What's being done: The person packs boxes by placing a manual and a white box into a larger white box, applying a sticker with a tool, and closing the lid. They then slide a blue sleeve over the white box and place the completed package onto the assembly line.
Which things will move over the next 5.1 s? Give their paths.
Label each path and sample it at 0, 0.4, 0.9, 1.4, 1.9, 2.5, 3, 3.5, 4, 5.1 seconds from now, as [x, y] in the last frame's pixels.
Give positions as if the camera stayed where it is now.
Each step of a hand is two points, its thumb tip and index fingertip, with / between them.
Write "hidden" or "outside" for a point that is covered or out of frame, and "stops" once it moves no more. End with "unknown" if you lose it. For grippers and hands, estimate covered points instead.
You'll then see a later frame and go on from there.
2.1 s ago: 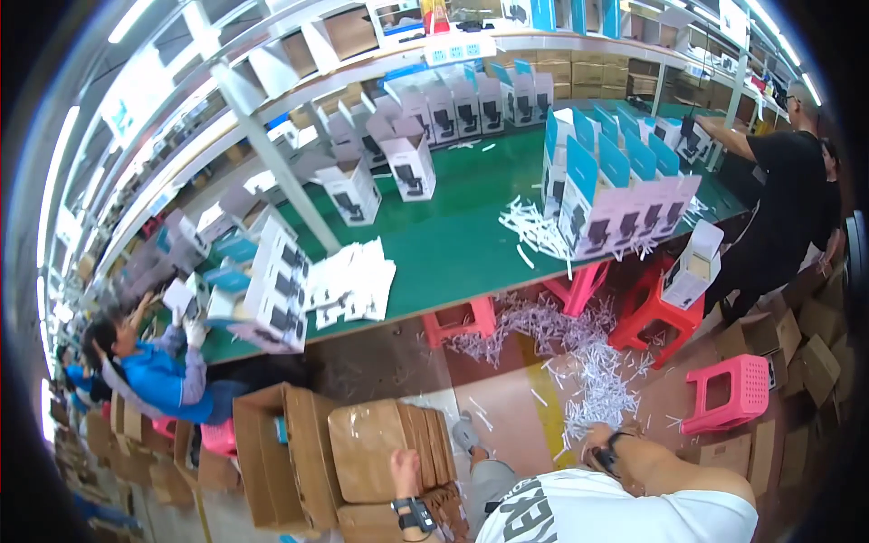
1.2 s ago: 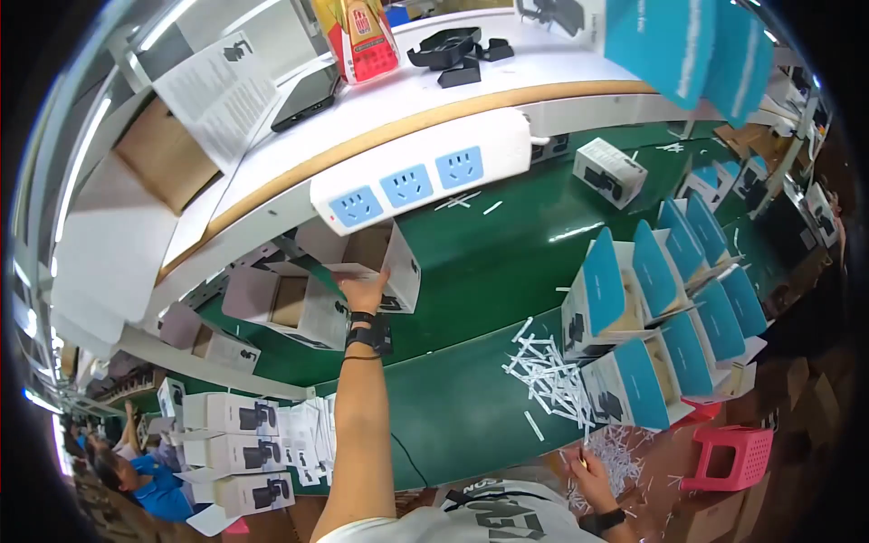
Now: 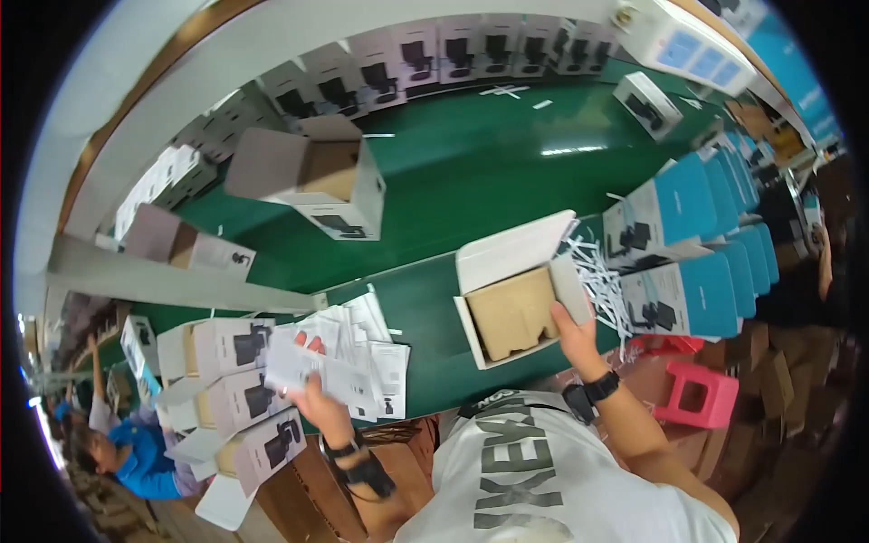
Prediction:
white product box with blue lid: [513, 310] [510, 311] [523, 300] [527, 303] [524, 303] [519, 303] [505, 296] [501, 297] [514, 313] [496, 328]
yellow utility knife: hidden hidden [561, 310] [574, 283] [571, 298] [611, 268] [488, 295] [483, 314] [608, 276] [518, 337]
left hand: [316, 377]/[273, 358] [493, 363]/[474, 306] [542, 353]/[527, 294] [540, 353]/[530, 297] unknown
right hand: [551, 307]/[557, 286] [551, 321]/[553, 290] [547, 312]/[548, 290] [560, 282]/[566, 277] [559, 292]/[564, 289] [596, 285]/[602, 269] [483, 302]/[483, 295] [487, 315]/[487, 300] [588, 283]/[572, 256] [497, 365]/[496, 351]

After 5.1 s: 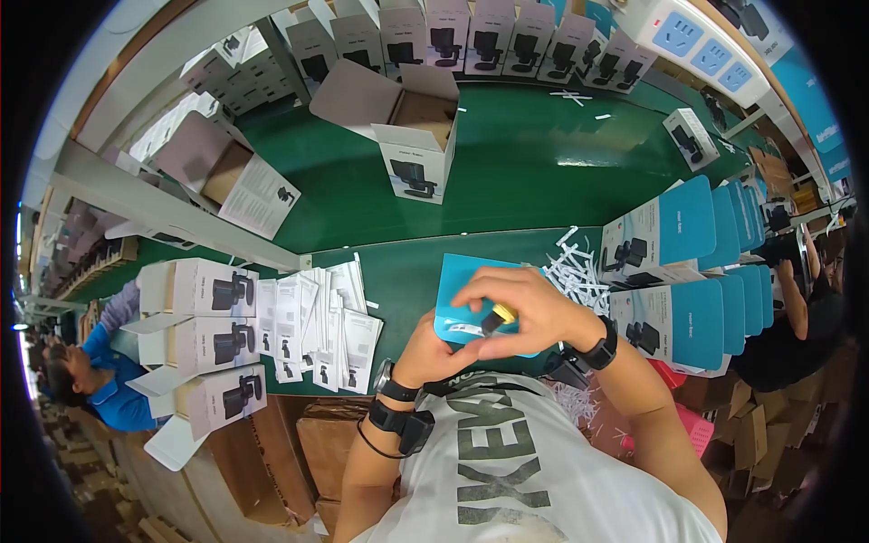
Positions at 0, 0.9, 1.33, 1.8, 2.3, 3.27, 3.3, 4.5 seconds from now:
white product box with blue lid: [478, 296] [491, 281] [483, 281] [492, 268] [488, 252] [368, 138] stops
white product box with blue lid: [414, 136] [414, 136] [414, 136] [414, 136] [414, 136] [504, 180] [505, 199] [491, 282]
yellow utility knife: [500, 315] [534, 326] [524, 339] [525, 331] [545, 285] [569, 275] [571, 269] [550, 371]
left hand: [482, 348]/[479, 329] [443, 333]/[434, 297] [458, 336]/[461, 289] [489, 324]/[489, 266] [437, 302]/[423, 231] [447, 209]/[471, 210] [444, 230]/[472, 228] [311, 323]/[296, 311]
right hand: [474, 339]/[475, 325] [513, 325]/[525, 294] [511, 333]/[512, 308] [511, 324]/[511, 309] [527, 281]/[521, 267] [534, 279]/[541, 260] [536, 273]/[545, 253] [550, 353]/[541, 342]

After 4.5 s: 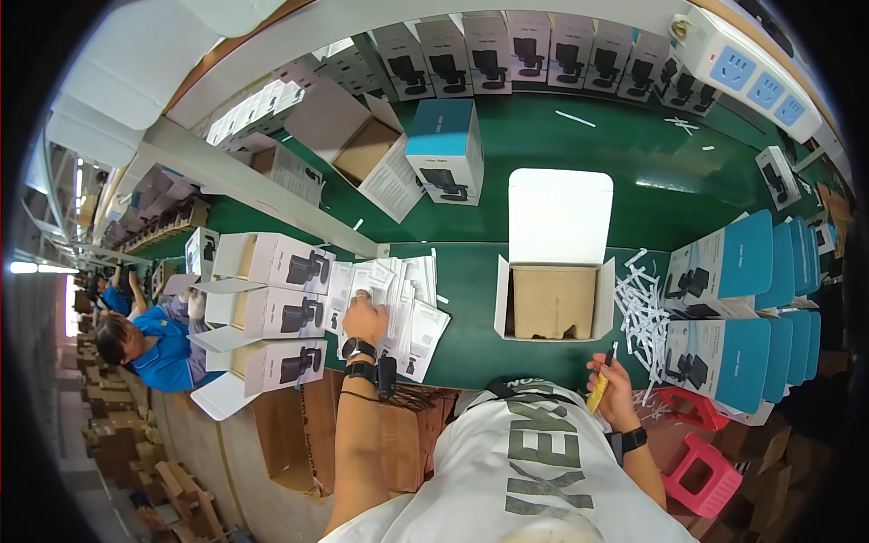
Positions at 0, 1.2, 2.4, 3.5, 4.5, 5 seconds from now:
white product box with blue lid: [554, 292] [520, 293] [530, 291] [532, 289] [548, 286] [541, 281]
yellow utility knife: [599, 386] [603, 300] [613, 281] [603, 284] [508, 301] [505, 290]
left hand: [373, 313]/[360, 300] [505, 319]/[471, 272] [556, 351]/[555, 291] [559, 349]/[558, 291] [543, 361]/[554, 336] [538, 363]/[549, 337]
right hand: [601, 367]/[595, 357] [583, 304]/[593, 295] [603, 277]/[606, 274] [581, 282]/[594, 283] [510, 293]/[511, 288] [504, 291]/[508, 282]

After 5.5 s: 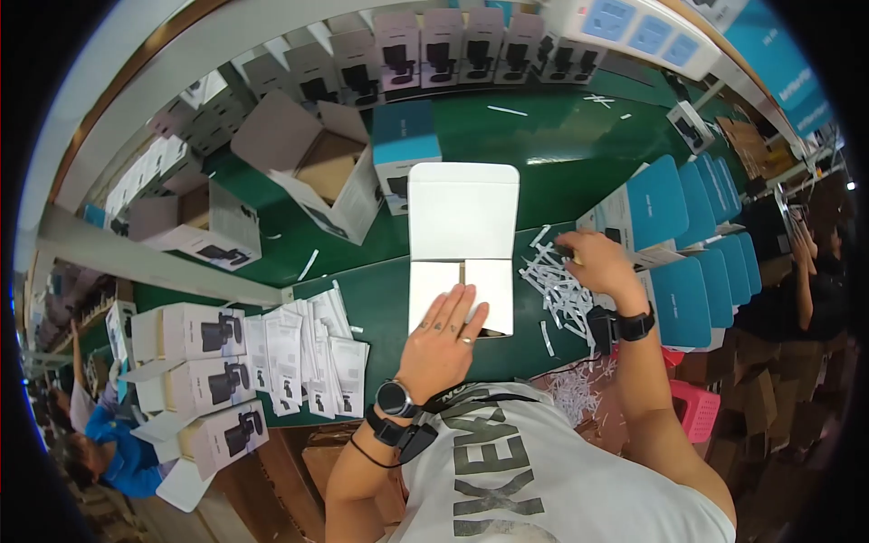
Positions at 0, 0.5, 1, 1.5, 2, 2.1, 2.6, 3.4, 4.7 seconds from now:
white product box with blue lid: [462, 285] [468, 287] [466, 305] [455, 312] [452, 315] [454, 312] [457, 315] [454, 321] [469, 285]
yellow utility knife: [568, 252] [560, 320] [519, 312] [426, 302] [417, 301] [424, 304] [423, 302] [548, 346] [534, 327]
left hand: [471, 343]/[486, 305] [494, 353]/[480, 300] [492, 350]/[477, 315] [463, 350]/[451, 327] [458, 355]/[445, 326] [458, 356]/[446, 325] [457, 357]/[448, 328] [434, 362]/[424, 311] [499, 326]/[492, 275]
right hand: [560, 246]/[558, 223] [543, 336]/[530, 315] [512, 310]/[493, 309] [419, 314]/[414, 305] [411, 316]/[407, 311] [415, 319]/[410, 314] [413, 317]/[408, 311] [525, 351]/[519, 311] [517, 323]/[519, 300]

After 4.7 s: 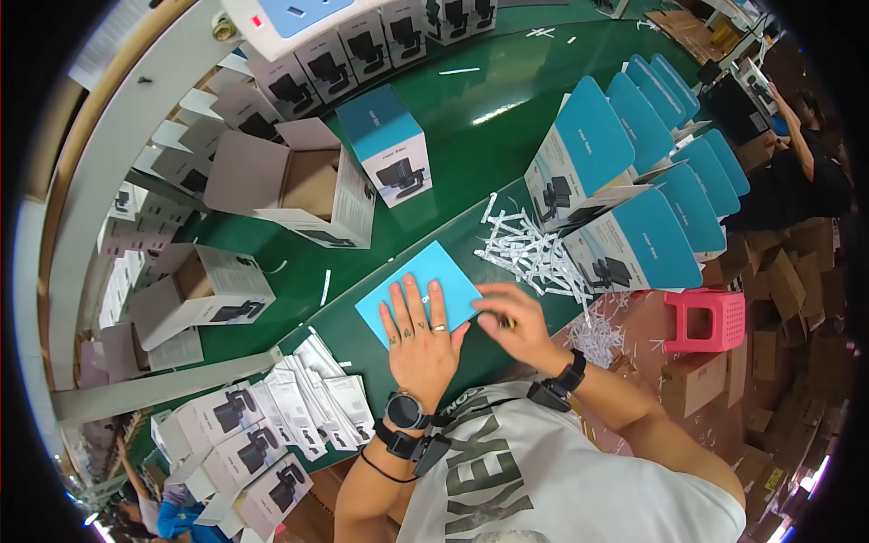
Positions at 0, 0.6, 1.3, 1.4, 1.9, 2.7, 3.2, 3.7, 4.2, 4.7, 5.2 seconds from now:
white product box with blue lid: [418, 299] [437, 293] [496, 104] [507, 112] stops
white product box with blue lid: [312, 193] [312, 193] [312, 193] [312, 193] [365, 269] [414, 315] stops
yellow utility knife: [500, 319] [483, 274] [549, 348] [553, 346] [491, 255] [542, 331] [538, 340] [485, 286] [477, 264] [481, 305] [504, 289]
white paper manual: hidden hidden hidden hidden hidden [294, 403] [335, 425] hidden hidden hidden hidden
left hand: [464, 327]/[435, 282] [450, 341]/[413, 281] [496, 129]/[475, 92] [474, 141]/[466, 100] [335, 345]/[356, 317] [311, 412]/[286, 404] [334, 441]/[252, 430] [455, 370]/[380, 326] [465, 348]/[424, 301] [465, 354]/[430, 303] [467, 354]/[430, 308]
right hand: [481, 319]/[473, 297] [467, 266]/[459, 247] [553, 321]/[542, 318] [554, 320]/[542, 319] [466, 272]/[464, 240] [522, 335]/[515, 326] [523, 335]/[516, 331] [467, 289]/[462, 273] [461, 266]/[462, 255] [465, 303]/[464, 289] [488, 306]/[488, 292]

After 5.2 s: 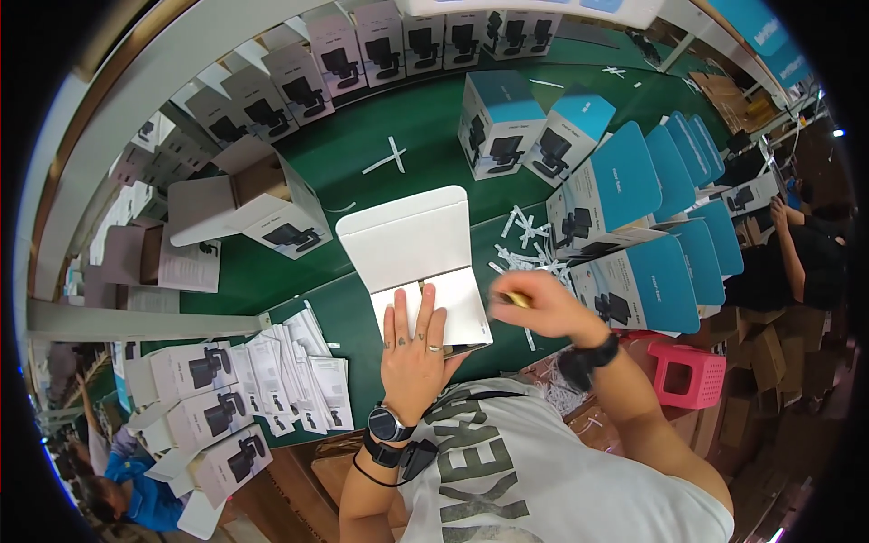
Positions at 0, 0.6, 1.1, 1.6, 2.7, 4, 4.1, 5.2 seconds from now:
white product box with blue lid: [426, 299] [419, 291] [420, 300] [410, 333] [399, 318] [473, 107] stops
white product box with blue lid: [272, 204] [272, 204] [272, 204] [272, 204] [272, 204] [295, 182] [294, 193] [319, 401]
yellow utility knife: [516, 299] [389, 291] [491, 260] [482, 361] [446, 368] [483, 333] [479, 326] outside
left hand: [464, 353]/[442, 300] [447, 356]/[436, 315] [433, 357]/[424, 319] [415, 387]/[387, 343] [405, 373]/[400, 321] [267, 237]/[278, 222] [276, 244]/[291, 230] [239, 394]/[194, 368]
right hand: [498, 311]/[500, 297] [392, 299]/[390, 287] [443, 261]/[453, 227] [458, 371]/[454, 336] [430, 364]/[425, 351] [459, 335]/[455, 325] [454, 331]/[454, 314] [544, 480]/[487, 427]

